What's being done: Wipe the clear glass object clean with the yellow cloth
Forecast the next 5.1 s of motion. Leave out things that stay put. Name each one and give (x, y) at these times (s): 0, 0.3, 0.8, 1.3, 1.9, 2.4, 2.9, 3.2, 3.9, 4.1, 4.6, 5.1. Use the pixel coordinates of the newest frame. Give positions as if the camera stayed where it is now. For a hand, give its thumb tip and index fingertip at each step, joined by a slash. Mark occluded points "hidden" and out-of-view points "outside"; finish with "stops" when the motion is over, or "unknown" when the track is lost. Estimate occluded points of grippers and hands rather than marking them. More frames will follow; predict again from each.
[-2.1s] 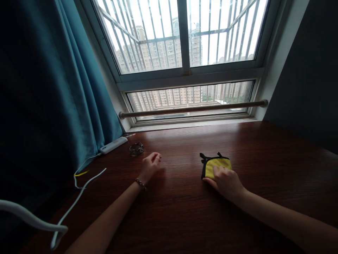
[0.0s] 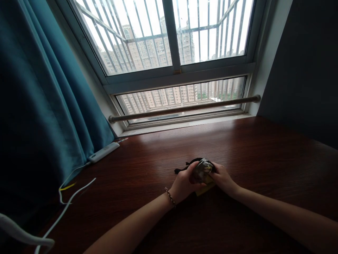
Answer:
yellow cloth with black trim: (203, 185) (205, 188) (206, 189) (210, 192) (210, 193) (206, 184) (206, 186) (205, 185) (206, 192) (210, 195) stops
clear glass ashtray: (203, 171) (201, 173) (202, 175) (202, 176) (201, 174) (193, 165) (193, 165) (193, 165) (205, 181) (204, 178) stops
left hand: (204, 186)/(198, 164) (205, 187)/(195, 158) (207, 197)/(200, 163) (205, 195)/(203, 164) (206, 194)/(199, 159) (199, 176)/(194, 158) (199, 177)/(191, 156) (200, 177)/(192, 157) (206, 199)/(204, 167) (207, 199)/(201, 163) (206, 196)/(202, 163) (206, 195)/(202, 162)
right hand: (205, 170)/(203, 170) (204, 170)/(204, 172) (204, 174)/(204, 173) (205, 173)/(208, 176) (206, 169)/(208, 175) (210, 164)/(205, 163) (212, 161)/(210, 169) (210, 162)/(207, 167) (205, 176)/(202, 169) (206, 173)/(205, 170) (207, 172)/(208, 173) (208, 172)/(207, 172)

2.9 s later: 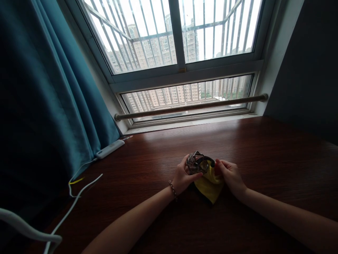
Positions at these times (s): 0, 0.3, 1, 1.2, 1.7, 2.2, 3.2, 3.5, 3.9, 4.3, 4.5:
yellow cloth with black trim: (210, 185) (209, 185) (210, 191) (214, 194) stops
clear glass ashtray: (197, 164) (197, 164) (209, 180) (208, 177) stops
left hand: (203, 176)/(195, 155) (203, 176)/(196, 156) (210, 198)/(208, 166) (210, 198)/(205, 162) (210, 195)/(206, 162) (210, 194)/(206, 161) (210, 198)/(205, 160) (211, 192)/(205, 161) (210, 196)/(208, 164) (211, 199)/(207, 163) (209, 199)/(205, 161)
right hand: (216, 160)/(214, 168) (215, 161)/(211, 167) (209, 175)/(206, 168) (210, 172)/(208, 169) (211, 171)/(211, 172) (212, 172)/(211, 171) (209, 172)/(209, 171) (210, 169)/(211, 172) (210, 172)/(210, 170) (210, 172)/(209, 168) (209, 169)/(209, 170)

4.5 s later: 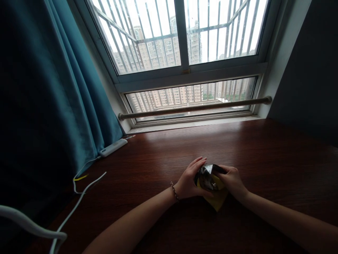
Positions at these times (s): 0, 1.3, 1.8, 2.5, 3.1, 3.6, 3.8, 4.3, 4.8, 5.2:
left hand: (211, 200)/(207, 162) (207, 184)/(206, 162) (212, 195)/(204, 160) (212, 194)/(207, 160) (210, 190)/(207, 161) (212, 196)/(205, 159) (211, 191)/(207, 160) (207, 186)/(207, 163) (211, 193)/(208, 161) (207, 184)/(206, 160)

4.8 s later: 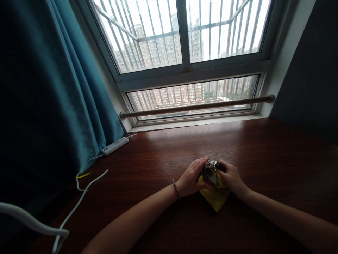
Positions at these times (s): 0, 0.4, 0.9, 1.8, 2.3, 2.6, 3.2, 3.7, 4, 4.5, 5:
clear glass ashtray: (211, 173) (209, 173) (210, 173) (206, 175) (206, 178) (207, 176) (203, 171) (204, 175) stops
left hand: (212, 191)/(209, 159) (208, 182)/(207, 159) (211, 190)/(206, 157) (207, 182)/(206, 161) (208, 194)/(212, 168) (211, 196)/(209, 161) (210, 189)/(198, 159) (212, 194)/(204, 164) (212, 195)/(205, 165) (211, 192)/(203, 163) (212, 193)/(203, 162)
right hand: (213, 168)/(215, 170) (212, 169)/(216, 170) (212, 168)/(215, 171) (209, 171)/(213, 171) (211, 174)/(212, 172) (211, 170)/(216, 173) (223, 157)/(221, 163) (211, 180)/(209, 172) (212, 186)/(211, 186) (209, 188)/(204, 174) (212, 182)/(208, 175)

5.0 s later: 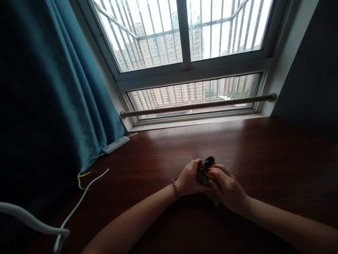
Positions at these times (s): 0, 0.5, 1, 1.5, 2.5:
left hand: (212, 192)/(203, 162) (213, 193)/(204, 163) (212, 193)/(204, 162) (212, 191)/(206, 162) (211, 181)/(208, 163)
right hand: (212, 181)/(208, 174) (209, 183)/(210, 183) (211, 178)/(209, 179) (206, 187)/(206, 174) (219, 182)/(215, 159)

